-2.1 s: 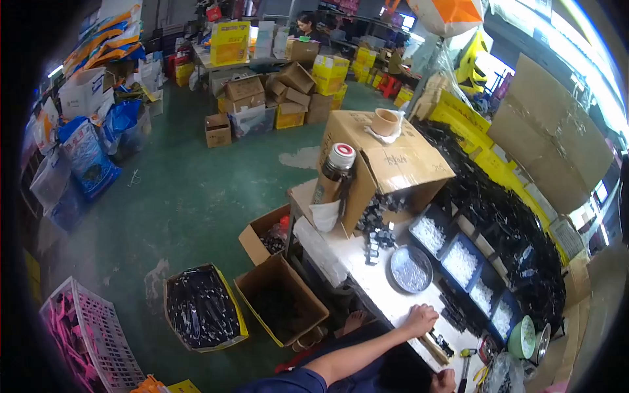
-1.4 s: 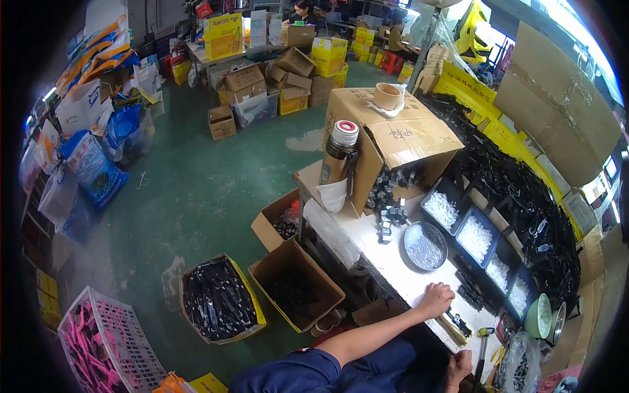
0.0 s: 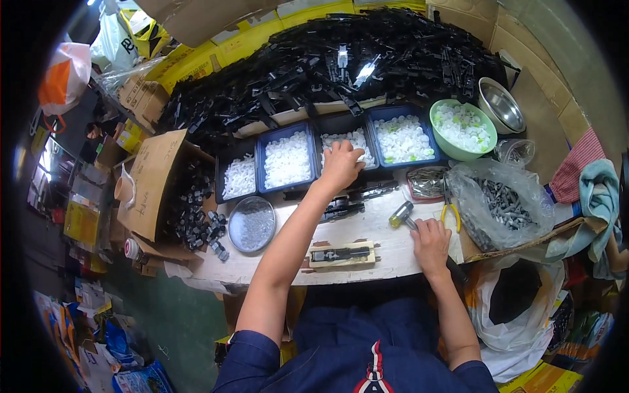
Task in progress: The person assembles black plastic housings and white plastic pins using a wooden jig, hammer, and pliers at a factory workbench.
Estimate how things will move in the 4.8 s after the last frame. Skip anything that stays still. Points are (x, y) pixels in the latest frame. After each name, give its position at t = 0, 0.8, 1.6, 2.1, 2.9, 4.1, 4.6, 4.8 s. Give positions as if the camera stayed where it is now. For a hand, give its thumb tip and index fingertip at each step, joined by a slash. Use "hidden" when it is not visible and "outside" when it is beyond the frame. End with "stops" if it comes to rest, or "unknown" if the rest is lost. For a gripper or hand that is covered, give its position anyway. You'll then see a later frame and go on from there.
small white plastic gears: hidden hidden hidden (404, 136) (362, 187) (323, 243) (323, 254) (328, 250)
left hand: (362, 165)/(360, 156) (355, 141)/(352, 142) (405, 142)/(404, 134) (399, 146)/(399, 148) (355, 187)/(359, 181) (316, 243)/(322, 238) (322, 257)/(327, 262) (334, 253)/(337, 259)
right hand: (413, 233)/(417, 225) (415, 238)/(419, 230) (414, 235)/(419, 227) (414, 235)/(419, 226) (425, 185)/(428, 180) (428, 191)/(424, 176) (359, 232)/(353, 231) (339, 254)/(334, 254)

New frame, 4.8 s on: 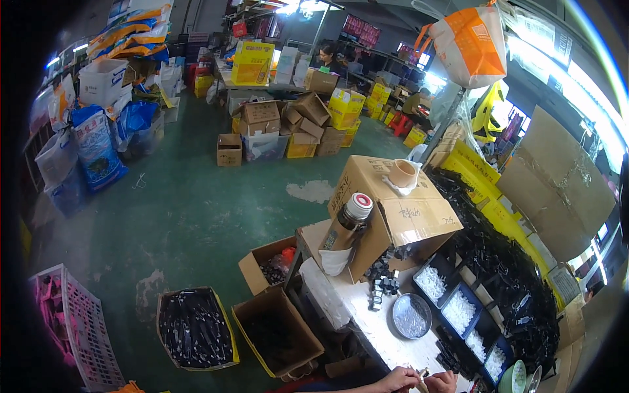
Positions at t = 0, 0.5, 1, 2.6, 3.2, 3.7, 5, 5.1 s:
small white plastic gears: (421, 374) hidden hidden (440, 386) hidden hidden hidden hidden
left hand: (418, 378)/(414, 383) (415, 383)/(416, 385) (414, 386)/(415, 383) (437, 382)/(437, 378) (422, 384)/(424, 382) (421, 385)/(423, 383) (433, 300)/(433, 295) (423, 285)/(422, 278)
right hand: (427, 382)/(428, 381) (425, 386)/(419, 383) (429, 388)/(418, 383) (440, 392)/(444, 391) (429, 387)/(431, 386) (426, 388)/(428, 389) outside outside

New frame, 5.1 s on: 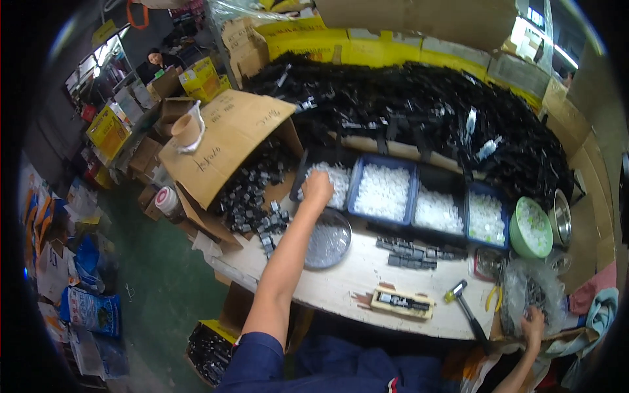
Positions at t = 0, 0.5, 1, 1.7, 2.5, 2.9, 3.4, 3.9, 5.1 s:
small grey plastic strip: hidden hidden (540, 291) (471, 294) (404, 290) (408, 295) (418, 303) (414, 304) hidden
small white plastic pin: (316, 171) (327, 162) (306, 232) (317, 227) hidden hidden hidden hidden hidden
left hand: (333, 185)/(327, 180) (326, 169)/(324, 165) (305, 243)/(309, 238) (314, 242)/(318, 241) (383, 291)/(385, 285) (389, 297)/(394, 292) (397, 303)/(402, 289) (399, 304)/(403, 292) (408, 299)/(409, 296)
right hand: (521, 323)/(529, 311) (529, 310)/(532, 308) (537, 293)/(538, 293) (472, 299)/(474, 292) (409, 298)/(412, 289) (412, 302)/(415, 294) (429, 309)/(433, 301) (422, 310)/(426, 303) (434, 306)/(434, 303)

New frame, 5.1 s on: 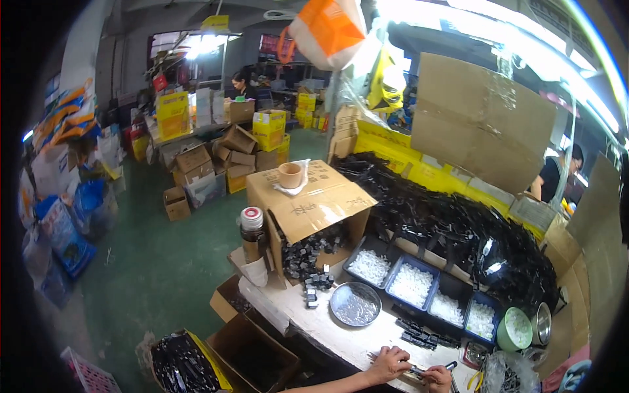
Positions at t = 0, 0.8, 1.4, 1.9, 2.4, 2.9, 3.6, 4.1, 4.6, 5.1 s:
left hand: (406, 370)/(408, 367) (420, 364)/(416, 363) (421, 363)/(420, 363) (422, 370)/(416, 366) (420, 364)/(419, 364) (419, 366)/(417, 365) (416, 369)/(415, 367) (405, 366)/(409, 364) (401, 369)/(406, 367) (398, 370)/(403, 366)
right hand: (425, 379)/(425, 377) (448, 368)/(443, 367) (441, 371)/(435, 371) (451, 371)/(448, 371) (443, 373)/(439, 371) (449, 370)/(448, 370) (446, 374)/(442, 375) (430, 376)/(427, 372) (443, 350)/(442, 345) (438, 345)/(440, 341)

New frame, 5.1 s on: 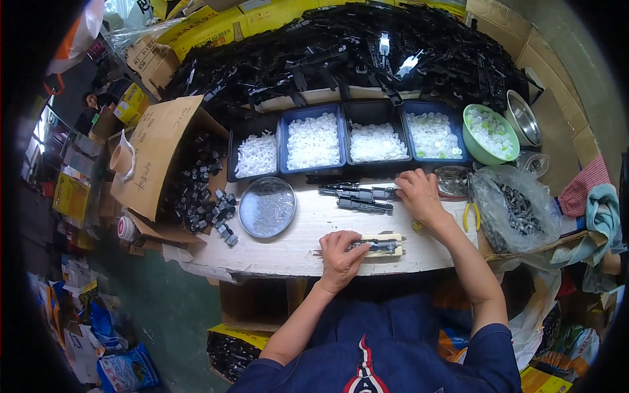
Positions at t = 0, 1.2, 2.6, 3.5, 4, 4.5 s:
black plastic housing cover: hidden hidden hidden (403, 65) (380, 258) hidden
black and grey plastic housing: (365, 206) (379, 217) (378, 209) stops
black plastic housing: (389, 193) (398, 193) (407, 185) stops
left hand: (365, 251)/(367, 245) (348, 220)/(337, 186) (306, 246)/(309, 241) (306, 254)/(308, 248) (310, 251)/(313, 246) (322, 272)/(323, 268)
right hand: (398, 194)/(397, 186) (416, 204)/(417, 188) (409, 160)/(409, 158) (405, 73)/(399, 60) (380, 252)/(376, 246) (385, 291)/(379, 282)

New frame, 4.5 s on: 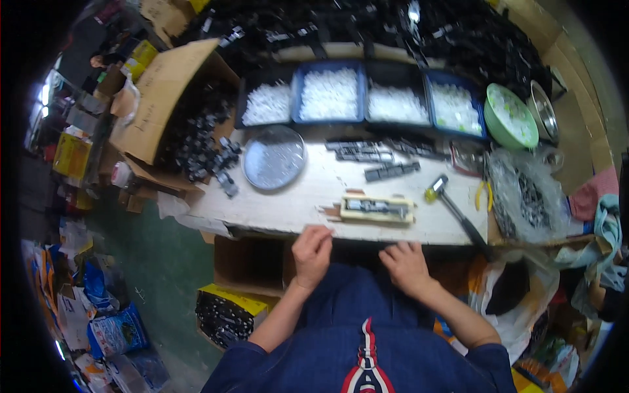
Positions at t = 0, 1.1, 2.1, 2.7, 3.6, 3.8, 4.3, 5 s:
hammer with yellow tip and black handle: (456, 213) (456, 213) (456, 213) (456, 213) (455, 214) (441, 233) (440, 234) (426, 217)
black plastic housing cover: hidden hidden (384, 215) (368, 210) (384, 211) (382, 212) (385, 212) (377, 211)
left hand: (327, 236)/(330, 232) (331, 229)/(330, 225) (332, 224)/(335, 220) (332, 215)/(334, 211) (348, 221)/(381, 212) (347, 219)/(381, 212) (353, 219)/(383, 212) (354, 215)/(369, 188)
right hand: (389, 265)/(384, 255) (410, 197)/(410, 192) (389, 225)/(388, 209) (369, 218)/(367, 202) (447, 212)/(450, 200) (425, 222)/(427, 213) (415, 223)/(420, 221) (395, 205)/(403, 205)

